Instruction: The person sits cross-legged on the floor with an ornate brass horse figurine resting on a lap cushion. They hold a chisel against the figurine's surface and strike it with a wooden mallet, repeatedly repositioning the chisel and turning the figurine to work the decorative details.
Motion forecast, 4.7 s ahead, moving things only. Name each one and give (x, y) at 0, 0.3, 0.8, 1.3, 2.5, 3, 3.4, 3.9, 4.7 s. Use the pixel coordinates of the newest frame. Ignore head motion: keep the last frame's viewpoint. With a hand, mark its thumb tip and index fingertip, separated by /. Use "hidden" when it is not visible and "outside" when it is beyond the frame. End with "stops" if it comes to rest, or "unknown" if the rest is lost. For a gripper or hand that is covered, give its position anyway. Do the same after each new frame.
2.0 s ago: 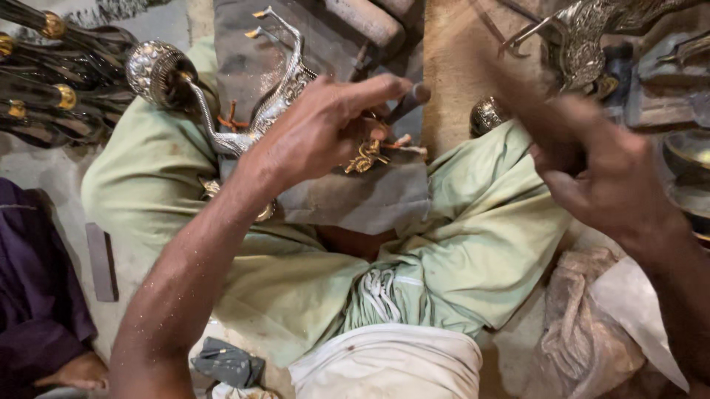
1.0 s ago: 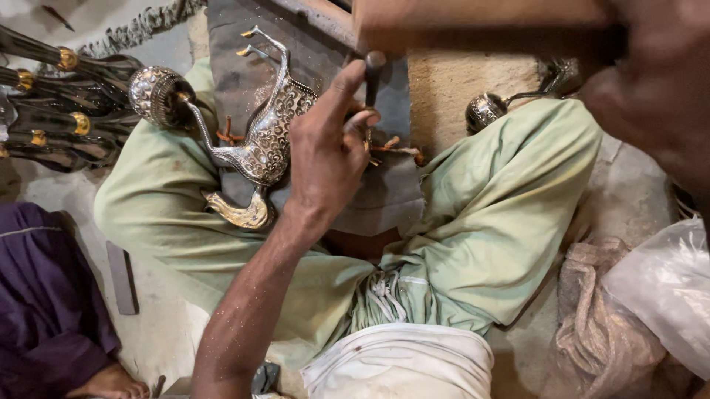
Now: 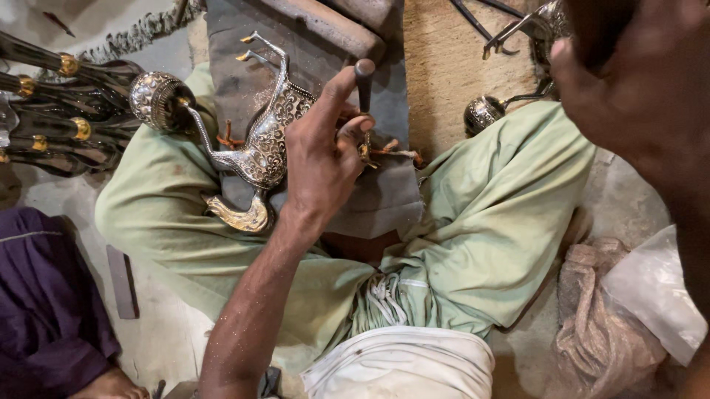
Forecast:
dark steel chisel: (364, 94) (363, 99) (363, 98) (364, 94) (395, 92) (402, 103) (403, 104) (396, 101) (393, 107)
wooden stick mallet: (599, 28) (471, 46) (473, 40) (475, 34) (534, 80) (611, 120) (528, 109) (542, 99) (610, 126)
left hand: (337, 127)/(358, 61) (339, 128)/(359, 65) (335, 130)/(357, 64) (330, 136)/(356, 68) (371, 115)/(403, 67) (373, 122)/(408, 84) (372, 121)/(407, 82) (365, 120)/(393, 85) (363, 128)/(390, 89)
right hand: (584, 66)/(582, 23) (579, 64)/(585, 17) (569, 55)/(589, 33) (582, 66)/(582, 28) (503, 172)/(543, 136) (529, 167)/(576, 137) (540, 166)/(582, 135) (555, 152)/(590, 131) (551, 156)/(591, 136)

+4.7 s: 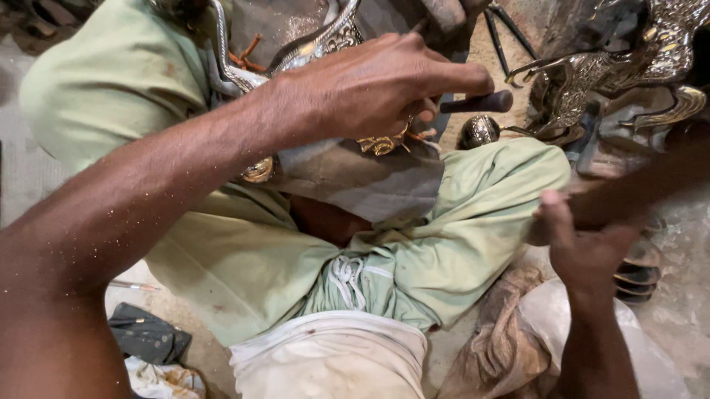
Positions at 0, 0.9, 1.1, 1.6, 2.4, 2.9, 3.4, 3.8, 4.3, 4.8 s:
ornate brass horse figurine: (308, 55) (308, 55) (308, 55) (308, 55) outside (313, 94) (323, 236) stops
dark steel chisel: (470, 104) (468, 109) (468, 111) (263, 93) outside outside (232, 200) (233, 127) (412, 97) (395, 99)
wooden stick mallet: (632, 191) (640, 174) (631, 158) (365, 241) (365, 241) (365, 241) hidden hidden hidden (571, 161)
left hand: (423, 113)/(481, 86) (429, 118)/(484, 87) (424, 120)/(478, 90) (286, 114)/(263, 109) outside (212, 4)/outside (254, 231)/(233, 221) (254, 187)/(227, 132) (378, 138)/(416, 102) (371, 129)/(406, 74)
right hand: (547, 196)/(586, 190) (539, 197)/(580, 184) (536, 197)/(583, 180) (476, 189)/(486, 160) outside outside/(441, 36) (353, 159)/(364, 141) (425, 201)/(418, 178) (381, 218)/(381, 193) (502, 231)/(524, 194)

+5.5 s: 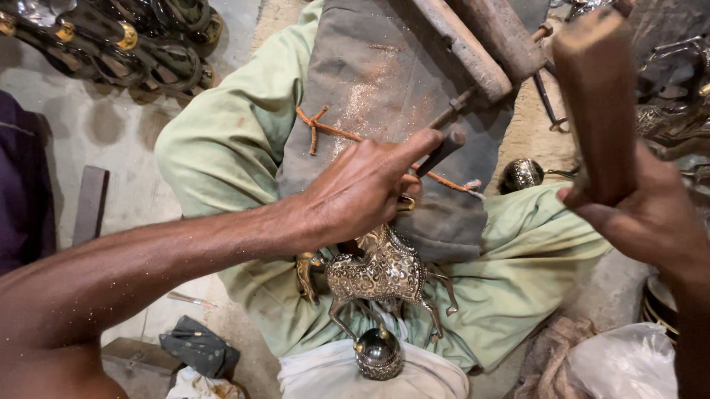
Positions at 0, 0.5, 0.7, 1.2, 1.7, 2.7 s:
dark steel chisel: (436, 156) (426, 157) (425, 157) (424, 164) (423, 170) (423, 179)
wooden stick mallet: (599, 111) (611, 97) (606, 99) (626, 109) (644, 137) (652, 171)
left hand: (398, 188)/(436, 139) (396, 186)/(429, 140) (390, 186)/(432, 138) (381, 191)/(434, 144) (397, 195)/(434, 150) (392, 201)/(434, 163)
right hand: (568, 197)/(594, 165) (552, 179)/(572, 161) (554, 176)/(579, 153) (558, 189)/(573, 169) (559, 192)/(580, 182) (568, 211)/(594, 204)

